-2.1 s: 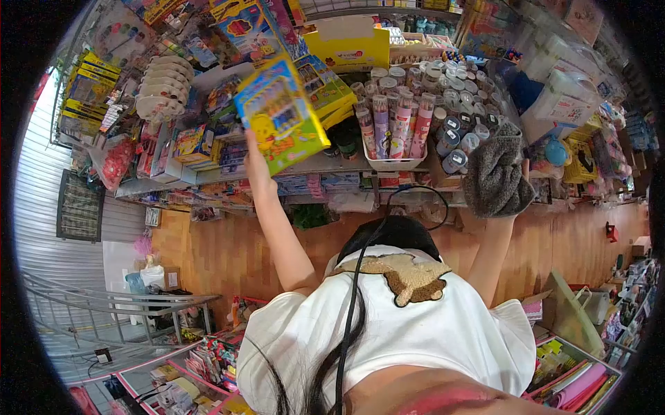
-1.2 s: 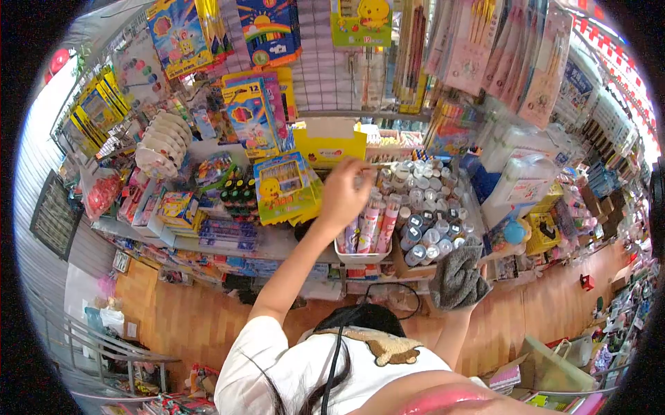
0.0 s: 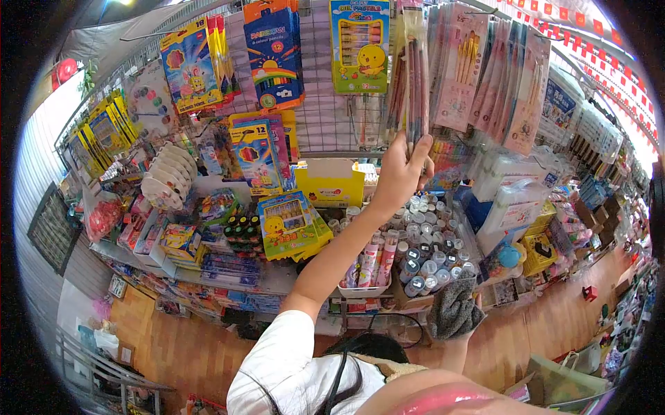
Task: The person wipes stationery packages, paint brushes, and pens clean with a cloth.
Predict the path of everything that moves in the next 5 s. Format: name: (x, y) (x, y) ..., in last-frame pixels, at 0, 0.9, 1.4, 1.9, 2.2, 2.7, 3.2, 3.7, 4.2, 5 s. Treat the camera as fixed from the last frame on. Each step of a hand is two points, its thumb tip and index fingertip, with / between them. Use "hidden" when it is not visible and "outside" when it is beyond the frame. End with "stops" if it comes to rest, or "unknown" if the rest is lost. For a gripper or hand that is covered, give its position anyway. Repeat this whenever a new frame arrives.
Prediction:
gray cloth: (455, 309) (454, 314) (453, 313) (398, 256) (398, 219) (389, 257) (419, 221) (417, 247) (453, 241) (369, 293)
long paintbrush pack with pink tab: (416, 83) (428, 69) (439, 98) (427, 200) (399, 236) (400, 230) (378, 254) (361, 278) (325, 247) (367, 268)
left hand: (430, 137)/(423, 150) (440, 127)/(435, 141) (432, 165)/(439, 170) (375, 261)/(369, 243) (361, 259)/(369, 271) (356, 261)/(363, 271) (334, 270)/(338, 265) (310, 280)/(315, 279) (267, 279)/(275, 270) (357, 308)/(331, 272)
right hand: (479, 296)/(465, 283) (479, 301)/(462, 284) (478, 300)/(464, 283) (402, 279)/(404, 252) (395, 224)/(392, 211) (375, 249)/(377, 237) (404, 218)/(404, 209) (408, 247)/(407, 239) (471, 221)/(458, 223) (409, 269)/(394, 260)

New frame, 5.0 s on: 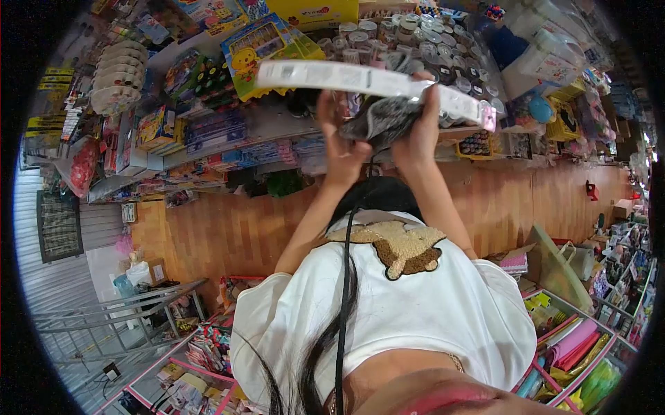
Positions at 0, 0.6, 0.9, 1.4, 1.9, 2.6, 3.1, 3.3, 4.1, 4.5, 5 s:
gray cloth: (384, 119) (280, 139) (414, 115) (406, 46) (386, 40) (356, 19) (330, 11) (411, 79) (250, 68) (291, 155) (191, 218)
long paintbrush pack with pink tab: (379, 83) (439, 76) (394, 106) (422, 127) (420, 124) (420, 128) (409, 126) (424, 114) (357, 139) (246, 155) (221, 180)
left hand: (370, 142)/(326, 95) (266, 138)/(249, 134) (420, 125)/(410, 78) (407, 55)/(393, 25) (385, 54)/(381, 26) (367, 23)/outside (327, 24)/(317, 1) (409, 81)/(403, 50) (254, 76)/(236, 58) (295, 157)/(272, 134) (192, 217)/(183, 215)
right hand: (439, 88)/(416, 75) (487, 89)/(468, 66) (434, 126)/(410, 96) (445, 124)/(417, 84) (444, 120)/(422, 72) (445, 122)/(402, 85) (437, 128)/(404, 91) (447, 116)/(412, 84) (384, 135)/(347, 113) (297, 143)/(284, 134) (227, 162)/(227, 168)

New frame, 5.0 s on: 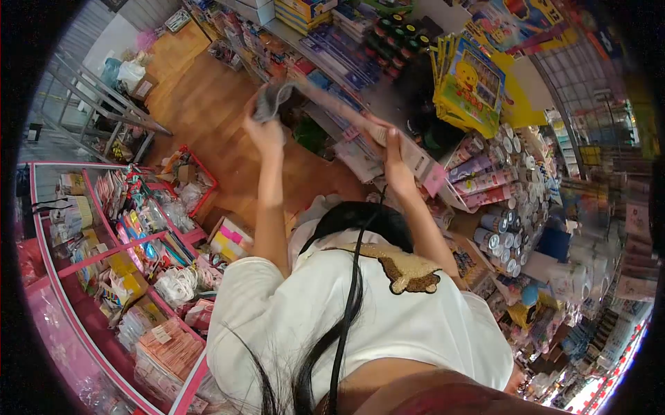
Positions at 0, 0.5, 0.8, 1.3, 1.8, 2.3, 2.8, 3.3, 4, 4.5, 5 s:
gray cloth: (271, 101) (245, 148) (246, 147) (271, 130) (448, 169) (496, 291) (496, 297) (493, 288) (624, 204) (637, 187) hidden
long paintbrush pack with pink tab: (364, 124) (354, 61) (363, 57) (368, 63) (388, 70) stops
long paintbrush pack with pink tab: hidden hidden hidden hidden hidden (633, 168) (646, 167) hidden hidden hidden (650, 194)
left hand: (273, 101)/(268, 89) (245, 150)/(238, 135) (245, 148)/(240, 135) (270, 129)/(268, 116) (440, 179)/(450, 166) (602, 185)/(605, 156) (610, 168)/(604, 158) (619, 210)/(610, 210) (604, 203)/(607, 199) (613, 192)/(618, 186) (614, 197)/(618, 179)
right hand: (396, 127)/(370, 118) (366, 67)/(351, 58) (383, 72)/(362, 60) (385, 80)/(363, 63) (463, 170)/(481, 144) (510, 295)/(517, 278) (511, 301)/(518, 285) (510, 291)/(516, 274) (627, 204)/(634, 205) (632, 187)/(644, 186) unknown

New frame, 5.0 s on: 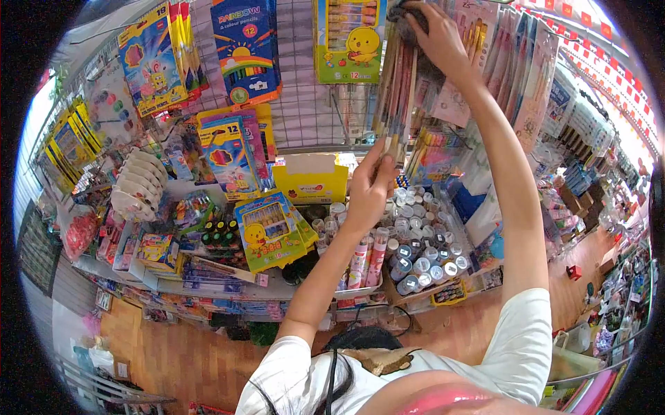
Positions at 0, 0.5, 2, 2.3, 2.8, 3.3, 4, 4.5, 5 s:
gray cloth: (406, 19) (406, 20) (380, 138) (389, 68) (399, 37) (437, 17) (471, 178) (390, 242) (376, 261)
long paintbrush pack with pink tab: (401, 91) (401, 88) (393, 93) (390, 110) (395, 97) (407, 76) (502, 117) (429, 228) (405, 245)
left hand: (390, 158)/(383, 137) (396, 160)/(385, 138) (380, 162)/(384, 164) (383, 152)/(380, 135) (393, 153)/(390, 135) (390, 165)/(382, 136) (424, 192)/(452, 156) (393, 277)/(377, 266) (373, 290)/(368, 291)
right hand: (408, 16)/(409, 3) (408, 21)/(410, 3) (388, 148)/(380, 127) (397, 84)/(392, 66) (402, 43)/(404, 32) outside (497, 166)/(480, 149) (407, 232)/(397, 237) (381, 256)/(376, 256)

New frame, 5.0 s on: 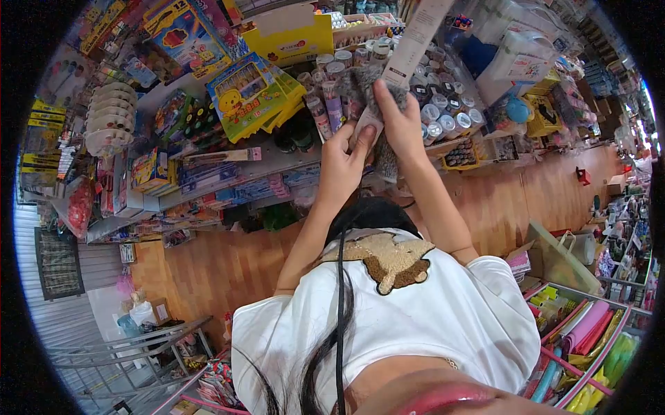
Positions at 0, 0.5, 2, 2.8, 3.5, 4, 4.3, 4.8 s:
gray cloth: (371, 93) (420, 65) (407, 88) (380, 135) (370, 138) (368, 123) (427, 73) (379, 105)
long paintbrush pack with pink tab: (403, 62) (406, 96) (392, 112) (344, 179) (368, 151) (365, 153) (380, 154) (365, 167)
left hand: (370, 129)/(366, 133) (373, 153)/(368, 160) (363, 174)/(356, 177) (314, 180)/(302, 169) (352, 171)/(349, 193) (363, 167)/(349, 154) (366, 179)/(361, 168) (360, 174)/(362, 166)
right hand: (375, 85)/(370, 89) (428, 46)/(424, 56) (414, 53)/(406, 57) (389, 129)/(388, 115) (366, 126)/(364, 128) (369, 101)/(363, 103) (423, 55)/(428, 68) (380, 112)/(371, 96)

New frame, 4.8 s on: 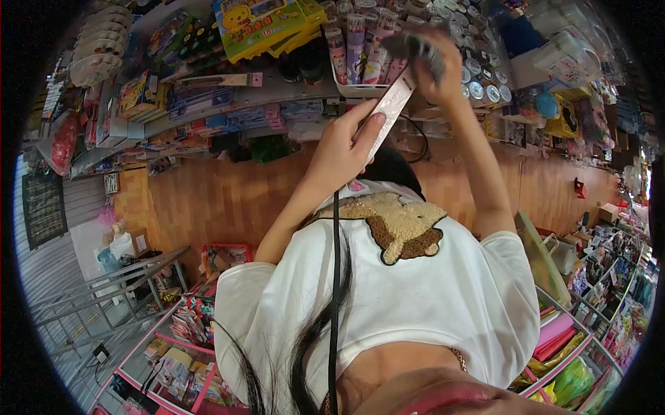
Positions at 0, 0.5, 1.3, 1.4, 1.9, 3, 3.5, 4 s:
gray cloth: (418, 50) (407, 31) (399, 20) (374, 41) (433, 7) (443, 23) (476, 67) (472, 74)
long paintbrush pack with pink tab: (387, 112) (383, 104) (375, 95) (358, 105) (269, 66) (182, 127) (208, 89) (195, 87)
left hand: (383, 120)/(384, 110) (371, 116)/(373, 107) (366, 109)/(369, 105) (360, 105)/(363, 102) (264, 127)/(276, 114) (169, 144)/(168, 131) (187, 96)/(195, 79) (187, 95)/(177, 84)
right hand: (417, 57)/(410, 37) (404, 38)/(404, 13) (386, 43)/(393, 13) (371, 60)/(381, 21) (458, 1)/outside (500, 5)/outside (536, 60)/(518, 41) (529, 60)/(516, 45)

